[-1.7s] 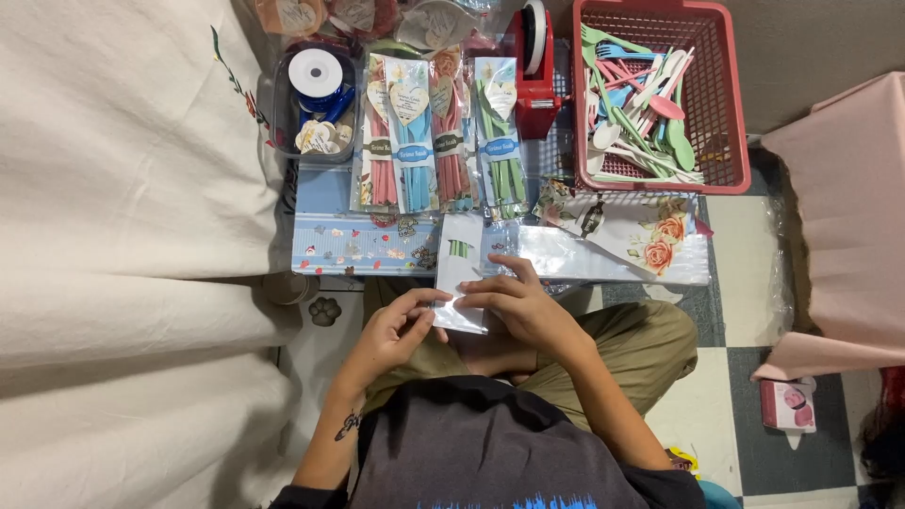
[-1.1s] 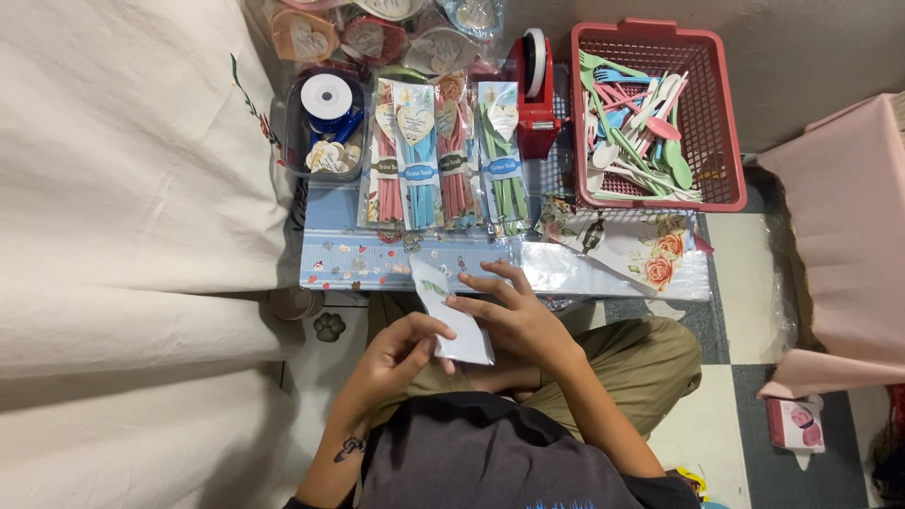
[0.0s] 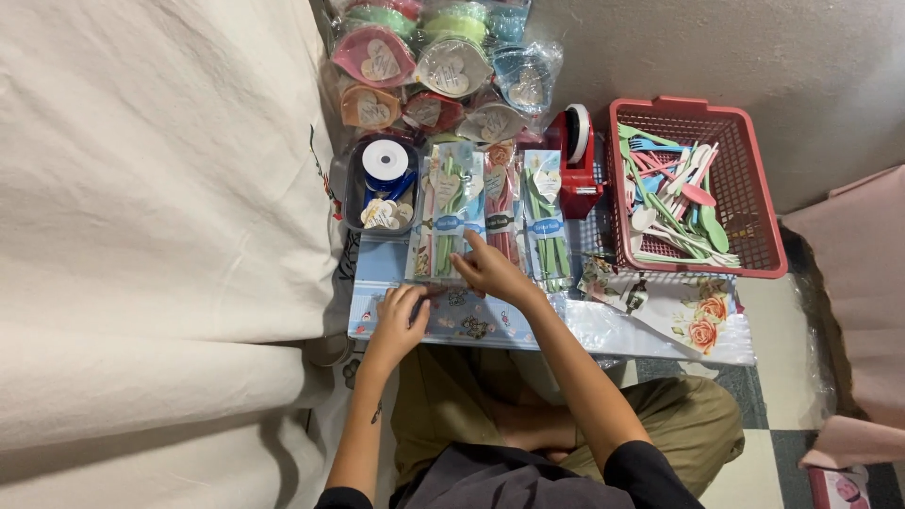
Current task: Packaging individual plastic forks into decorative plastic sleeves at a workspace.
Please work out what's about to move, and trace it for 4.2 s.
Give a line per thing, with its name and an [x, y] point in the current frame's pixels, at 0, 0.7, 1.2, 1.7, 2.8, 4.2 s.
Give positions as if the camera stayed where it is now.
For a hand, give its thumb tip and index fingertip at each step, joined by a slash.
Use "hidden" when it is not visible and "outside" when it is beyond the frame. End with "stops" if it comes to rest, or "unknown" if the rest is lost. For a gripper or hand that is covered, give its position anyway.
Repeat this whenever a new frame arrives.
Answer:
left hand: [428, 301]/[430, 294] [425, 300]/[430, 294] [427, 298]/[435, 290] [429, 296]/[441, 293] [524, 341]/[536, 338] [557, 299]/[560, 302]
right hand: [454, 261]/[458, 238] [451, 261]/[463, 207] [473, 283]/[474, 235] [579, 358]/[573, 326] [607, 339]/[610, 334] [651, 329]/[660, 296]

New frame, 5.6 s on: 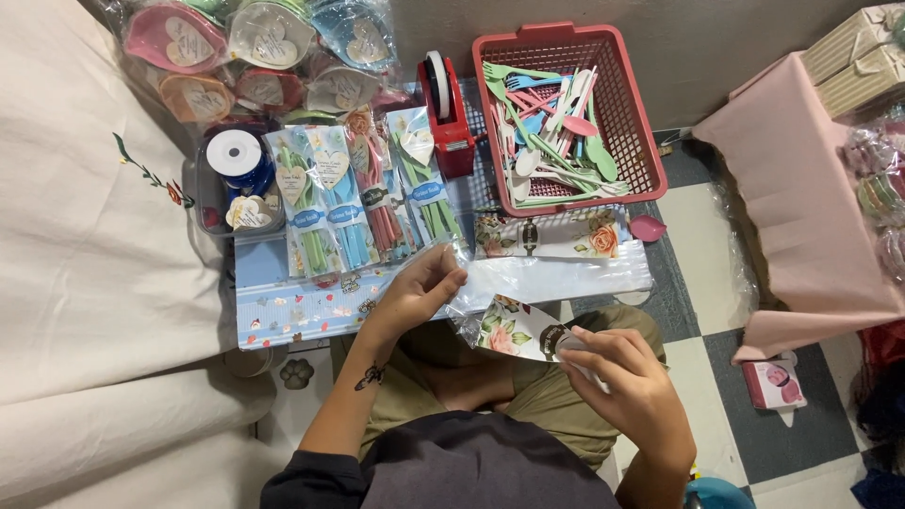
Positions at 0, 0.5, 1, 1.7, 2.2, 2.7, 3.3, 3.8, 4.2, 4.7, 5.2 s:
rose-print plastic sleeve: [544, 338] [543, 325] [540, 334] [531, 316] [512, 306] [489, 287] [472, 284] [461, 270] [461, 282] [471, 294] [477, 305]
left hand: [463, 274]/[445, 287] [478, 284]/[474, 291] [477, 288]/[473, 293] [500, 310]/[486, 306] [490, 310]/[473, 313] [450, 264]/[444, 314] [474, 311]/[444, 341] [484, 304]/[467, 340] [440, 286]/[430, 325] [420, 267]/[421, 319] [417, 286]/[429, 305]
right hand: [564, 368]/[564, 354] [559, 355]/[558, 339] [554, 364]/[553, 349] [541, 347]/[545, 338] [518, 337]/[532, 331] [554, 338]/[568, 300] [558, 323]/[554, 325] [545, 312]/[537, 308] [542, 318]/[549, 318] [545, 319]/[553, 326] [540, 321]/[545, 322]

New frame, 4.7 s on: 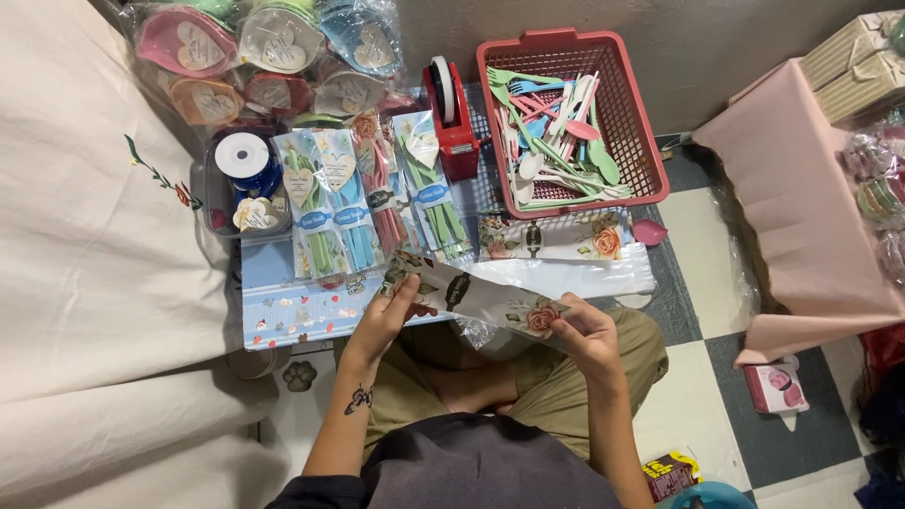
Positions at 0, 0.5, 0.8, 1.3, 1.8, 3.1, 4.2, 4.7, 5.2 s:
rose-print plastic sleeve: [477, 297] [482, 308] [490, 309] [497, 314] [480, 299] [453, 271] [444, 269] [442, 277] [446, 278]
green plastic spoon: [598, 151] [598, 151] [598, 151] [598, 151] [598, 151] [595, 145] [648, 167] [614, 247] [593, 258]
left hand: [426, 270]/[427, 322] [423, 289]/[434, 308] [429, 294]/[446, 308] [407, 308]/[418, 279] [417, 316]/[445, 318] [399, 301]/[413, 300] [392, 297]/[377, 325] [391, 305]/[393, 287] [395, 304]/[396, 281]
right hand: [550, 322]/[558, 329] [545, 323]/[550, 325] [553, 320]/[560, 325] [566, 312]/[580, 319] [560, 284]/[567, 288] [588, 167]/[594, 146] [682, 211]/[687, 217] [670, 266]/[680, 262] [648, 268]/[659, 264]

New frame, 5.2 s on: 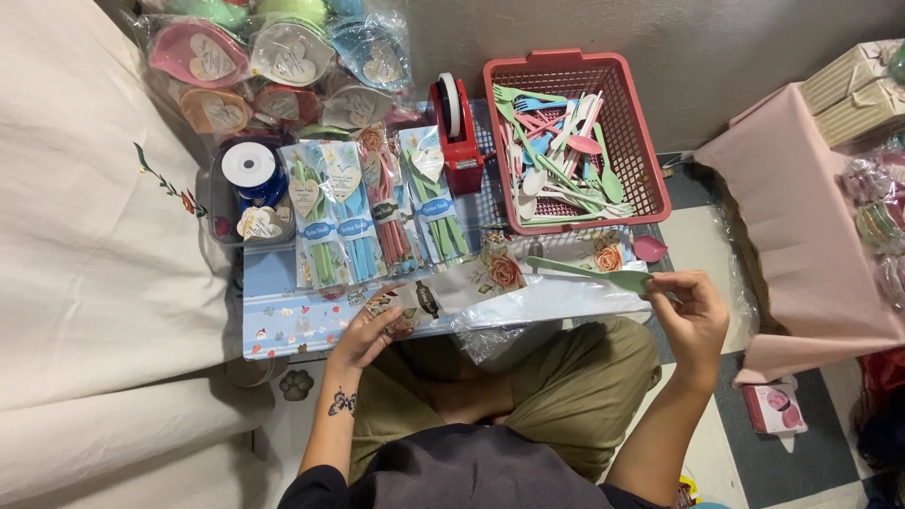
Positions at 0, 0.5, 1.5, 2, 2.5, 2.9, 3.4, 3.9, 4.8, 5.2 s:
green plastic spoon: [594, 273] [611, 266] [609, 265] [608, 267] [608, 267] [607, 266] [539, 287] [483, 299] [470, 302] [474, 301]
left hand: [394, 314]/[396, 290] [394, 310]/[396, 285] [393, 309]/[396, 284] [394, 309]/[396, 284] [394, 309]/[396, 283] [393, 310]/[394, 287] [400, 310]/[407, 289] [408, 312]/[415, 291] [406, 312]/[411, 285] [405, 311]/[408, 286]
right hand: [649, 285]/[659, 281] [669, 282]/[681, 282] [661, 281]/[675, 282] [660, 281]/[674, 283] [660, 282]/[671, 284] [661, 281]/[671, 283] [591, 286]/[601, 280] [543, 286]/[543, 274] [554, 290]/[534, 288] [563, 307]/[530, 286]

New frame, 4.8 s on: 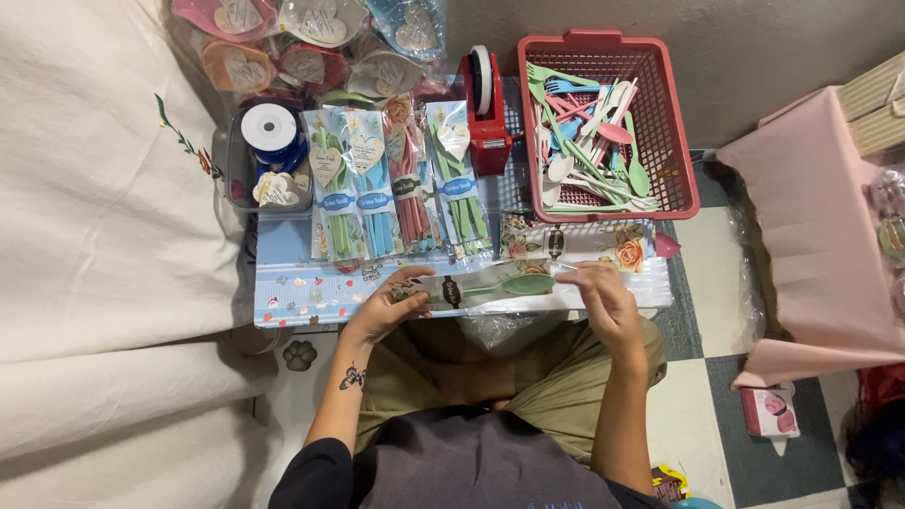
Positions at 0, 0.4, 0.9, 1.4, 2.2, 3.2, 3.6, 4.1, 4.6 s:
rose-print plastic sleeve: [472, 287] [472, 287] [477, 294] [473, 289] [467, 287] [462, 276] [452, 264] [453, 266] [457, 270]
green plastic spoon: [495, 288] [495, 287] [480, 299] [467, 298] [464, 295] [461, 285] [450, 270] [451, 273] [455, 277]
green plastic fork: [556, 75] [556, 75] [556, 75] [556, 75] [551, 76] [583, 128] [631, 213] [643, 241] [591, 256]
left hand: [426, 294]/[432, 267] [423, 293]/[428, 267] [429, 297]/[435, 270] [422, 295]/[425, 267] [419, 297]/[421, 273] [417, 293]/[418, 269] [407, 284]/[412, 273] [409, 288]/[410, 279] [412, 286]/[413, 263]
right hand: [582, 283]/[560, 279] [592, 302]/[558, 277] [557, 308]/[526, 296] [574, 300]/[570, 294] [544, 103]/[540, 73] [588, 89]/[582, 92] [694, 222]/[684, 211] [717, 244]/[714, 229] [656, 252]/[656, 239]

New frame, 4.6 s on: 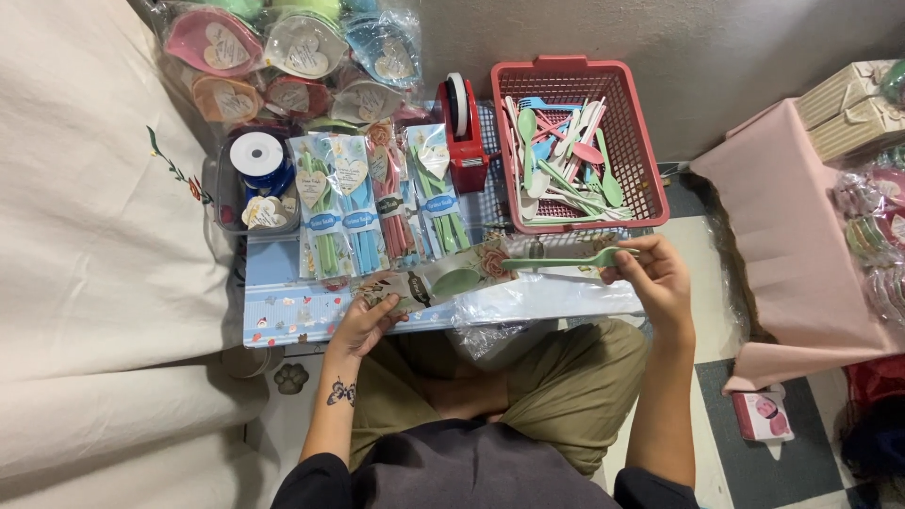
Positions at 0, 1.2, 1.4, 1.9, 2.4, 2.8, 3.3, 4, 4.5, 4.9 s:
rose-print plastic sleeve: [438, 281] [449, 288] [451, 292] [457, 293] [447, 292] [446, 288] [446, 292] stops
green plastic spoon: [437, 288] [445, 294] [447, 299] [453, 298] [445, 295] [443, 290] [443, 297] [442, 300] stops
green plastic fork: [563, 262] [486, 286] [478, 291] [471, 291] [464, 287] [459, 281] [449, 295] stops
left hand: [395, 299]/[395, 277] [406, 298]/[407, 279] [407, 297]/[410, 277] [416, 300]/[418, 279] [414, 301]/[412, 277] [407, 294]/[406, 275] [408, 295]/[409, 278] [397, 292]/[402, 281] [396, 293]/[401, 280] [388, 292]/[391, 281]
right hand: [622, 255]/[622, 243] [540, 276]/[538, 266] [531, 281]/[525, 271] [538, 275]/[519, 275] [523, 276]/[524, 271] [535, 289]/[514, 265] [500, 304]/[480, 294] [544, 294]/[540, 289] [537, 289]/[534, 285] [588, 259]/[588, 251]

